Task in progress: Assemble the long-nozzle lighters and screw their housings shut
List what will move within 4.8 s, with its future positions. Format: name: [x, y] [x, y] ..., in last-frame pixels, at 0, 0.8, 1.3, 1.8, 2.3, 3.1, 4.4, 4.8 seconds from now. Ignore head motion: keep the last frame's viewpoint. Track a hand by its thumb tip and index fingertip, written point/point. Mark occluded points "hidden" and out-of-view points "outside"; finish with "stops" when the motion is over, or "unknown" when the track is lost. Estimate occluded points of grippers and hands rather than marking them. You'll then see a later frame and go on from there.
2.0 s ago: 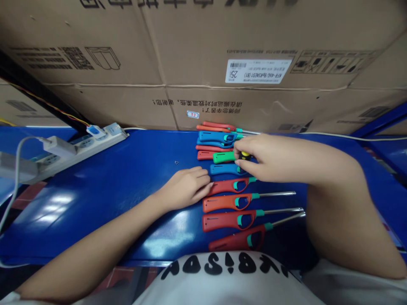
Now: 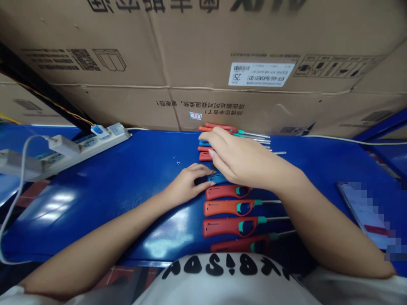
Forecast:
black and yellow screwdriver: [223, 154] [222, 153] [218, 154] [215, 155] [214, 155] [217, 159] [214, 154] [214, 156]
left hand: [215, 183]/[219, 176] [190, 167]/[205, 160] [207, 181]/[212, 172] [212, 186]/[215, 177] [210, 184]/[213, 176] stops
right hand: [210, 152]/[206, 146] [215, 151]/[216, 148] [211, 154]/[207, 143] [210, 159]/[203, 143] [209, 158]/[210, 153] [206, 159]/[209, 155] [209, 154]/[208, 150] [206, 157]/[207, 151]

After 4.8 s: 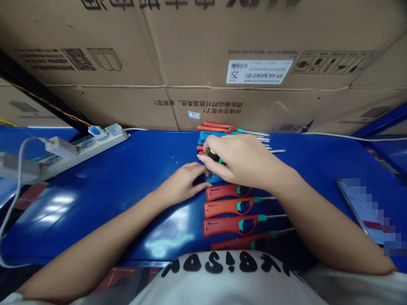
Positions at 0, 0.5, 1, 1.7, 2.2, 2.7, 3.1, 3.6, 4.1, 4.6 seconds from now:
black and yellow screwdriver: [213, 155] [216, 155] [213, 155] [216, 155] [218, 156] [251, 142] [254, 181] [260, 216] [251, 209] [246, 212]
blue long-nozzle lighter: [217, 179] [217, 179] [217, 180] [218, 178] [218, 178] [230, 176] [232, 177] [232, 177] [230, 177] [230, 180]
bunch of red and orange lighters: [234, 215] [234, 215] [234, 215] [234, 215] [234, 215] [234, 215] [234, 215] [235, 216] [234, 215] [224, 219]
left hand: [211, 184]/[211, 177] [210, 185]/[211, 179] [211, 185]/[211, 179] [210, 185]/[211, 179] [210, 185]/[211, 179] [209, 176]/[209, 178] [211, 176]/[206, 176] [213, 177]/[208, 177] [211, 162]/[204, 164] [179, 153]/[170, 158]
right hand: [205, 157]/[205, 151] [209, 155]/[209, 151] [210, 157]/[209, 155] [214, 154]/[213, 155] [213, 157]/[204, 146] [246, 149]/[255, 149] [254, 187]/[253, 188] [267, 244]/[240, 205] [263, 244]/[236, 199] [259, 239]/[240, 207]

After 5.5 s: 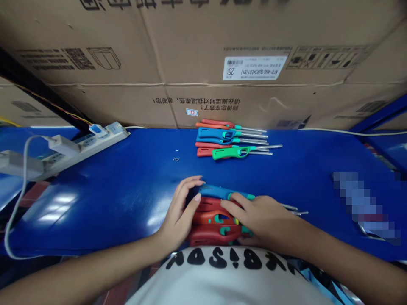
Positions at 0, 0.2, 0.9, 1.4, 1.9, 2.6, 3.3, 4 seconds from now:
black and yellow screwdriver: [236, 221] [232, 217] [236, 216] [252, 214] [289, 143] [227, 134] [293, 219] [275, 241]
green long-nozzle lighter: [232, 152] [232, 152] [232, 152] [240, 172] [266, 212] [277, 221] [274, 226] [259, 243]
blue long-nozzle lighter: [221, 192] [221, 195] [222, 197] [232, 195] hidden hidden hidden hidden
bunch of red and orange lighters: [219, 221] [221, 221] [223, 219] [235, 216] [263, 145] [213, 138] [224, 139] [224, 139]
pile of mixed-colour lighters: [219, 137] [219, 137] [227, 139] [219, 154] [227, 194] [229, 201] [228, 199] [227, 189]
left hand: [197, 194]/[204, 186] [210, 193]/[216, 183] [237, 138]/[230, 123] [243, 151]/[232, 131] [252, 189]/[243, 161] [259, 198]/[242, 171] [256, 191]/[242, 165] [242, 166]/[232, 155]
right hand: [239, 234]/[221, 208] [242, 224]/[222, 205] [256, 223]/[233, 209] [271, 218]/[244, 203] [289, 154]/[272, 132] [223, 145]/[219, 131] [301, 230]/[284, 215] [268, 249]/[264, 237]

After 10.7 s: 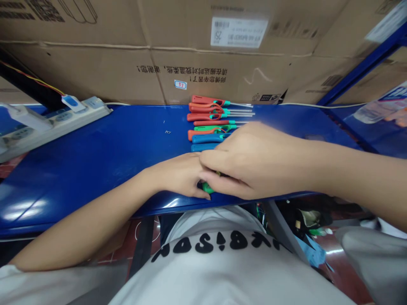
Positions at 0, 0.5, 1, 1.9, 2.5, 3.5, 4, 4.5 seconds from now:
black and yellow screwdriver: [218, 174] [215, 168] hidden hidden [262, 177] [260, 179] [261, 179] [264, 175]
green long-nozzle lighter: hidden [211, 187] [211, 187] [234, 182] [235, 182] [234, 185] stops

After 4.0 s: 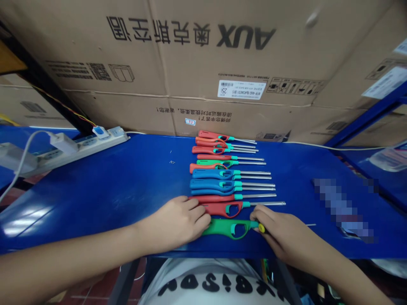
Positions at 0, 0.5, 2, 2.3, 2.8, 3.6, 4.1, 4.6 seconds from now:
black and yellow screwdriver: [262, 229] [264, 227] [209, 123] [209, 128] [203, 131] [197, 133] stops
green long-nozzle lighter: [232, 228] [230, 229] [216, 146] [216, 146] [216, 146] hidden hidden hidden
left hand: [203, 222]/[198, 226] [209, 211]/[193, 214] [203, 153]/[199, 154] [203, 158]/[201, 154] [203, 161]/[201, 157] stops
right hand: [265, 227]/[252, 225] [268, 221]/[255, 221] [197, 114]/[206, 122] [201, 114]/[207, 121] [194, 125]/[200, 128] [193, 132]/[193, 129] [194, 135]/[192, 128] [198, 137]/[193, 129]

